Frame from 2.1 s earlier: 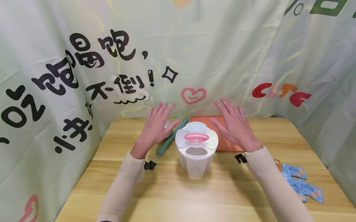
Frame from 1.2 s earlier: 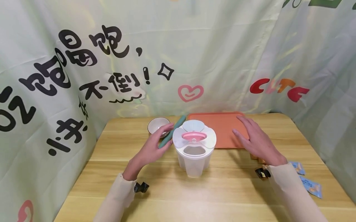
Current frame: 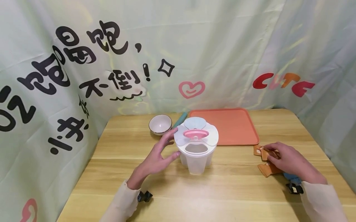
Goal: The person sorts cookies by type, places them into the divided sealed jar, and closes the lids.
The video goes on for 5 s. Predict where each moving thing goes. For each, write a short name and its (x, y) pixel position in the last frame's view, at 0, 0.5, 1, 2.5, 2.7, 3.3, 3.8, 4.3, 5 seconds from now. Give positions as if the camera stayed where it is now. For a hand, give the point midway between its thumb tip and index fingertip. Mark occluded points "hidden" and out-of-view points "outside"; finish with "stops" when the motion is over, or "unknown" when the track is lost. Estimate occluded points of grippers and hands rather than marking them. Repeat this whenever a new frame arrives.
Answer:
orange cookie packet: (267, 154) (266, 152) (260, 147) (212, 134) (203, 140) (197, 145) (195, 149) stops
right hand: (269, 153) (270, 153) (262, 148) (216, 138) (206, 143) (203, 147) (210, 147) (221, 145) (249, 142)

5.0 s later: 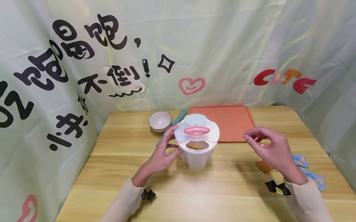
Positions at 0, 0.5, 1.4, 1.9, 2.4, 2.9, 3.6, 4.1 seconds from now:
orange cookie packet: (264, 147) (264, 147) (260, 147) (261, 147) (261, 142) (253, 136) (221, 134) (199, 139)
right hand: (249, 139) (259, 139) (264, 144) (264, 148) (268, 145) (259, 135) (234, 138) (208, 144)

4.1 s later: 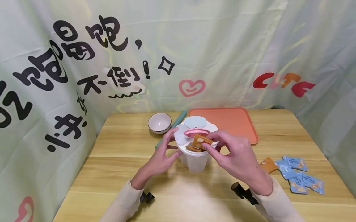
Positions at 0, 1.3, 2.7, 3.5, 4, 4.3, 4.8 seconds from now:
orange cookie packet: (269, 165) (269, 165) (267, 165) (260, 162) (253, 153) (247, 147) (238, 139)
right hand: (209, 146) (222, 145) (262, 166) (261, 164) (257, 150) (252, 144) (245, 137)

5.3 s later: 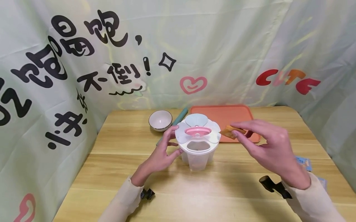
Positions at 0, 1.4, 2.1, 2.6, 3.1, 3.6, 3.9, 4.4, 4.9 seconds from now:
orange cookie packet: (231, 132) (197, 148) (197, 148) (197, 148) (197, 148) hidden hidden hidden hidden
left hand: (184, 139) (184, 139) (183, 138) (184, 138) (183, 139) (184, 144) (188, 149) (192, 151) (187, 146)
right hand: (237, 131) (207, 140) (215, 136) (218, 132) (215, 139) (211, 147) (210, 148) (214, 143) (223, 141)

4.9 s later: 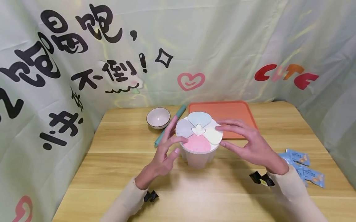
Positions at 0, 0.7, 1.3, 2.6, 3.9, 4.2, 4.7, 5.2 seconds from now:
left hand: (186, 145) (187, 133) (191, 146) (188, 144) stops
right hand: (222, 138) (208, 159) (208, 154) (216, 132) (275, 131) (282, 137) (282, 153) (283, 162)

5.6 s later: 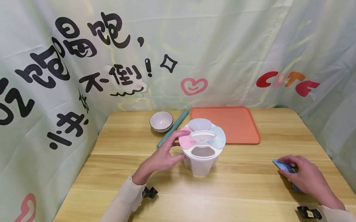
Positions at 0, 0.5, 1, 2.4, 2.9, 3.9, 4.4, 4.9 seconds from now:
blue cookie packet: (284, 166) (279, 156) (265, 145) (233, 163) (237, 140) (205, 140) hidden hidden
right hand: (283, 166) (280, 153) (267, 145) (238, 166) (243, 142) (215, 144) (219, 147) (237, 145)

